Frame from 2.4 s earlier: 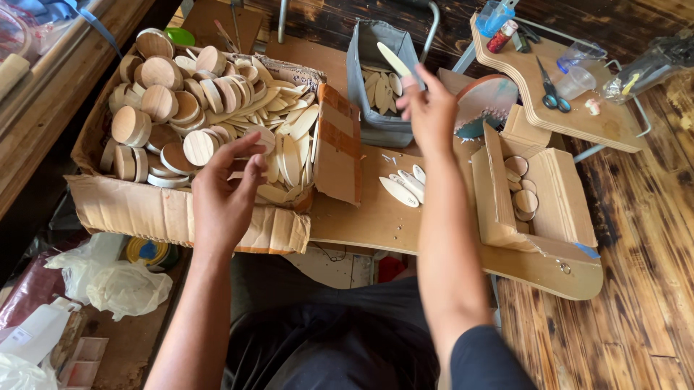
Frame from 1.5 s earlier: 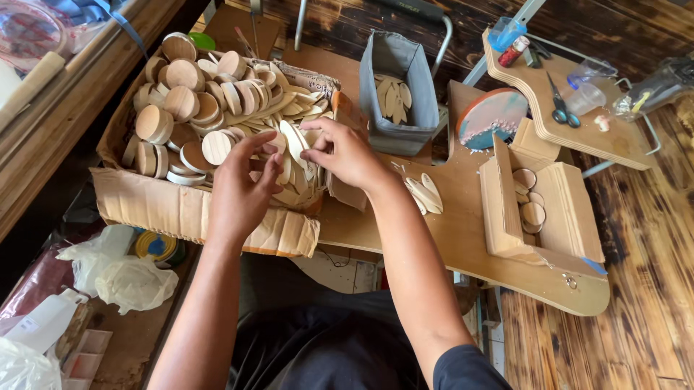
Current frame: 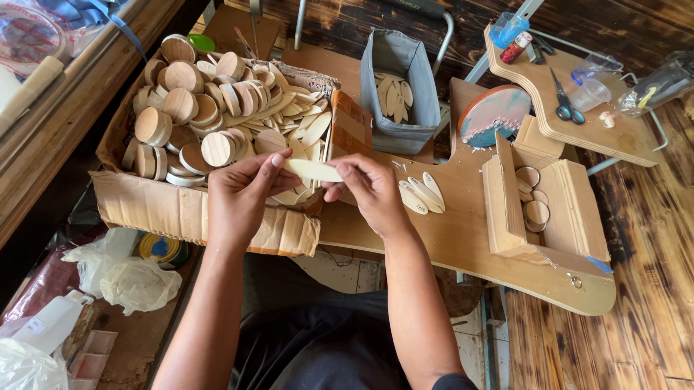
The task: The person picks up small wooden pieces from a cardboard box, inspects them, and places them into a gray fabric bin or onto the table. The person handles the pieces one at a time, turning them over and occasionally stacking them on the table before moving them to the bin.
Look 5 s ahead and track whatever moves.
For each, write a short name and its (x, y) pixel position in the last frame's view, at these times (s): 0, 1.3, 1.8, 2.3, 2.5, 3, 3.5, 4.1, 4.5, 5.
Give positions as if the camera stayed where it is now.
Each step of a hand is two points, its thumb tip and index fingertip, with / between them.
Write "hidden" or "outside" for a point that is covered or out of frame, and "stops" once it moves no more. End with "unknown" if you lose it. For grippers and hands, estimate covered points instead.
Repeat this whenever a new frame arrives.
flat oval wooden piece: (312, 170) hidden (399, 213) stops
flat oval wooden piece: hidden hidden hidden (310, 155) (291, 147) (303, 160) (344, 141) hidden hidden hidden
flat oval wooden piece: hidden hidden hidden hidden hidden hidden hidden hidden (302, 133) (303, 168)
left hand: (279, 156)/(289, 156) (254, 151)/(248, 130) (257, 152)/(251, 132) (269, 149)/(270, 137) (269, 154)/(273, 141) (269, 157)/(274, 146) (277, 163)/(279, 150) (234, 162)/(248, 147) (246, 152)/(257, 145) (278, 158)/(285, 151)
right hand: (340, 165)/(325, 165) (308, 167)/(302, 150) (300, 170)/(303, 150) (298, 149)/(298, 144) (293, 159)/(293, 141) (321, 169)/(323, 152) (362, 151)/(355, 155) (276, 177)/(295, 150) (309, 153)/(309, 143) (311, 174)/(313, 166)

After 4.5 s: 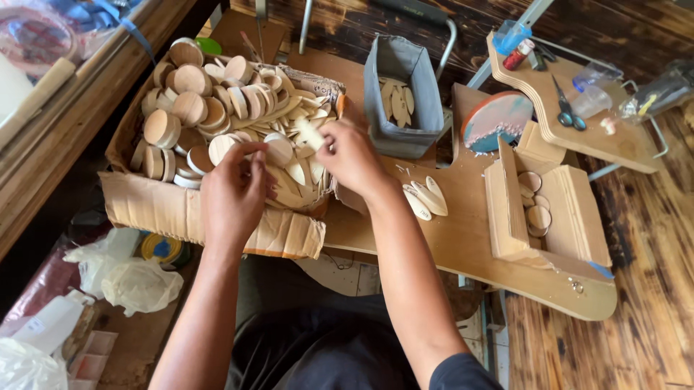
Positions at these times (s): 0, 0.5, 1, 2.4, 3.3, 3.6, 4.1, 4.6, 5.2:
flat oval wooden piece: (310, 134) (311, 169) (323, 165) hidden hidden hidden hidden hidden hidden
round wooden disc: (278, 149) (278, 149) (278, 149) (287, 144) (337, 166) (379, 176) (465, 234) (478, 224) (375, 211)
left hand: (257, 152)/(267, 145) (288, 158)/(295, 152) (288, 160)/(292, 152) (249, 163)/(251, 145) (252, 144)/(242, 128) (260, 154)/(250, 137) (435, 240)/(435, 227) (434, 235)/(451, 208) (350, 210)/(357, 216)
right hand: (316, 154)/(316, 145) (319, 174)/(321, 167) (340, 178)/(348, 161) (287, 165)/(282, 130) (330, 171)/(337, 154) (374, 181)/(376, 170) (589, 223)/(614, 203) (452, 234)/(460, 207) (374, 212)/(384, 217)

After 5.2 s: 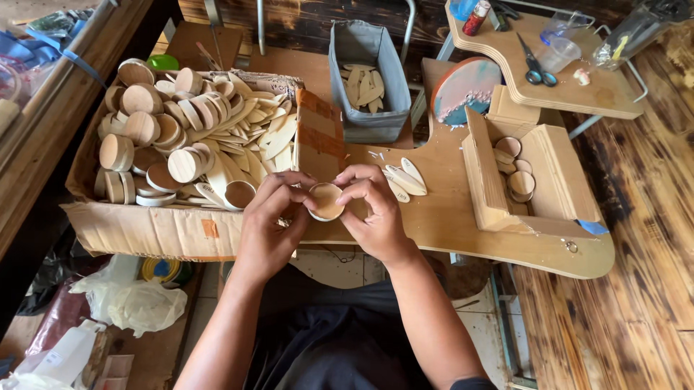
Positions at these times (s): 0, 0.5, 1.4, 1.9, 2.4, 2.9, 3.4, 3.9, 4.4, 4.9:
round wooden disc: (325, 202) (353, 208) (520, 161) (512, 157) stops
round wooden disc: hidden hidden hidden hidden hidden (201, 109) (247, 157) (262, 161) (266, 160) (535, 165)
round wooden disc: hidden hidden hidden hidden hidden (211, 136) (255, 188) (265, 191) (260, 167) (260, 167)
left hand: (308, 204)/(313, 209) (332, 219)/(328, 199) (281, 185)/(279, 187) (247, 173)/(248, 175) (192, 166)/(188, 153) (180, 157)/(177, 142) (242, 160)/(246, 169) (249, 164)/(249, 154) (246, 168)/(244, 139) (267, 177)/(267, 182)
right hand: (335, 202)/(342, 205) (365, 212)/(369, 198) (493, 190)/(503, 165) (453, 140)/(463, 105) (218, 138)/(186, 92) (211, 140)/(199, 96) (253, 147)/(261, 176) (275, 151)/(269, 159) (282, 167)/(272, 142) (535, 179)/(535, 177)

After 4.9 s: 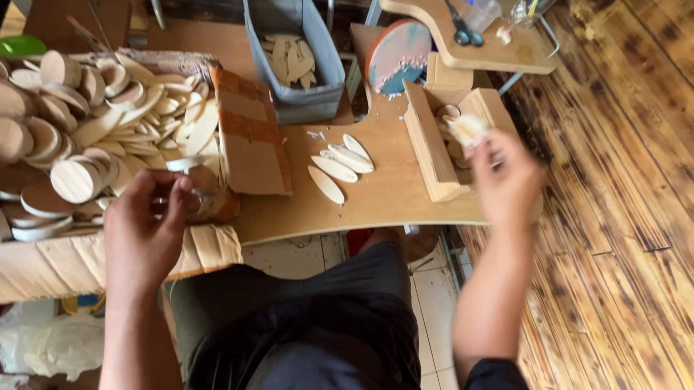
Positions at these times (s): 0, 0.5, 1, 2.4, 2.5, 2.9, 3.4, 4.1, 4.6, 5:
flat oval wooden piece: hidden hidden hidden (149, 165) (151, 167) (206, 139) hidden hidden hidden hidden
flat oval wooden piece: hidden hidden hidden hidden hidden hidden hidden hidden (149, 152) (159, 172)
left hand: (184, 182)/(185, 188) (104, 181)/(104, 170) (78, 163)/(79, 150) (108, 180)/(105, 165) (111, 181)/(107, 164) (136, 188)/(140, 188) (108, 181)/(116, 173) (100, 177)/(112, 170) (106, 180)/(98, 157) (119, 188)/(116, 172)
right hand: (469, 144)/(470, 142) (313, 183)/(308, 163) (271, 145)/(259, 133) (182, 160)/(178, 149) (185, 162)/(182, 147) (248, 132)/(243, 134) (236, 89)/(230, 85) (208, 156)/(203, 148) (175, 162)/(175, 154) (189, 178)/(189, 156)

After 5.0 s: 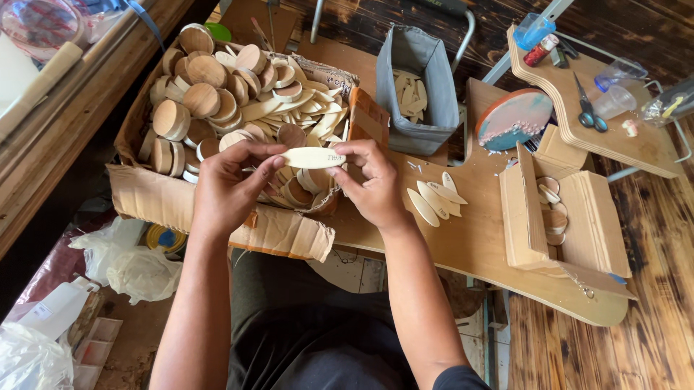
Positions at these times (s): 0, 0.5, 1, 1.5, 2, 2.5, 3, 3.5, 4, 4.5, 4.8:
flat oval wooden piece: hidden hidden hidden (330, 101) (310, 154) (310, 162) hidden hidden hidden hidden hidden
flat oval wooden piece: hidden hidden hidden hidden hidden hidden hidden (336, 108) (317, 146) (392, 176) (428, 205)
left hand: (283, 161)/(283, 148) (287, 166)/(287, 163) (273, 156)/(274, 142) (273, 157)/(273, 153) (281, 161)/(282, 147) (285, 166)/(282, 143) (275, 159)/(272, 129) (270, 159)/(270, 133) (278, 160)/(279, 136) (285, 167)/(283, 157) (279, 160)/(279, 150)
right hand: (330, 171)/(339, 153) (354, 162)/(345, 154) (410, 114)/(408, 97) (329, 135)/(327, 124) (337, 139)/(332, 141) (334, 176)/(335, 160) (429, 111)/(441, 89) (336, 114)/(334, 108) (343, 162)/(338, 146) (416, 184)/(412, 176) (453, 204)/(451, 200)

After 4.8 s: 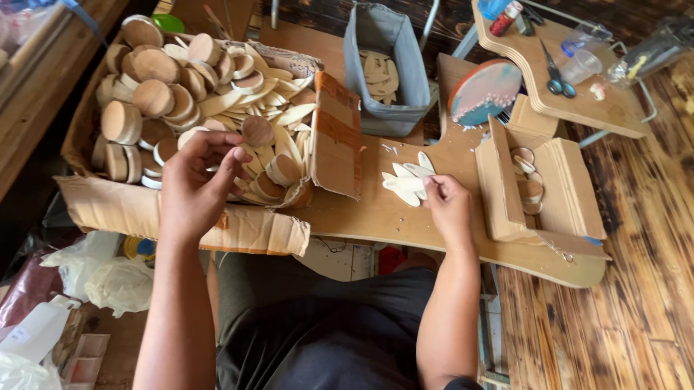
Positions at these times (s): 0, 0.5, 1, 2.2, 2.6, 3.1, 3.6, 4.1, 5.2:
flat oval wooden piece: hidden (293, 116) (286, 107) (397, 60) hidden hidden hidden hidden hidden
flat oval wooden piece: hidden hidden hidden hidden hidden (249, 102) (273, 144) (408, 48) hidden
left hand: (242, 153)/(241, 143) (230, 147)/(231, 154) (234, 145)/(236, 135) (244, 157)/(244, 139) (211, 143)/(206, 121) (200, 134)/(186, 105) (243, 155)/(242, 139) (238, 153)/(237, 132) (233, 145)/(233, 135)
right hand: (429, 182)/(427, 178) (296, 121)/(292, 111) (307, 114)/(300, 116) (415, 86)/(427, 66) (279, 100)/(267, 94) (270, 104)/(268, 112) (287, 159)/(281, 145) (417, 78)/(417, 66) (264, 142)/(259, 145)

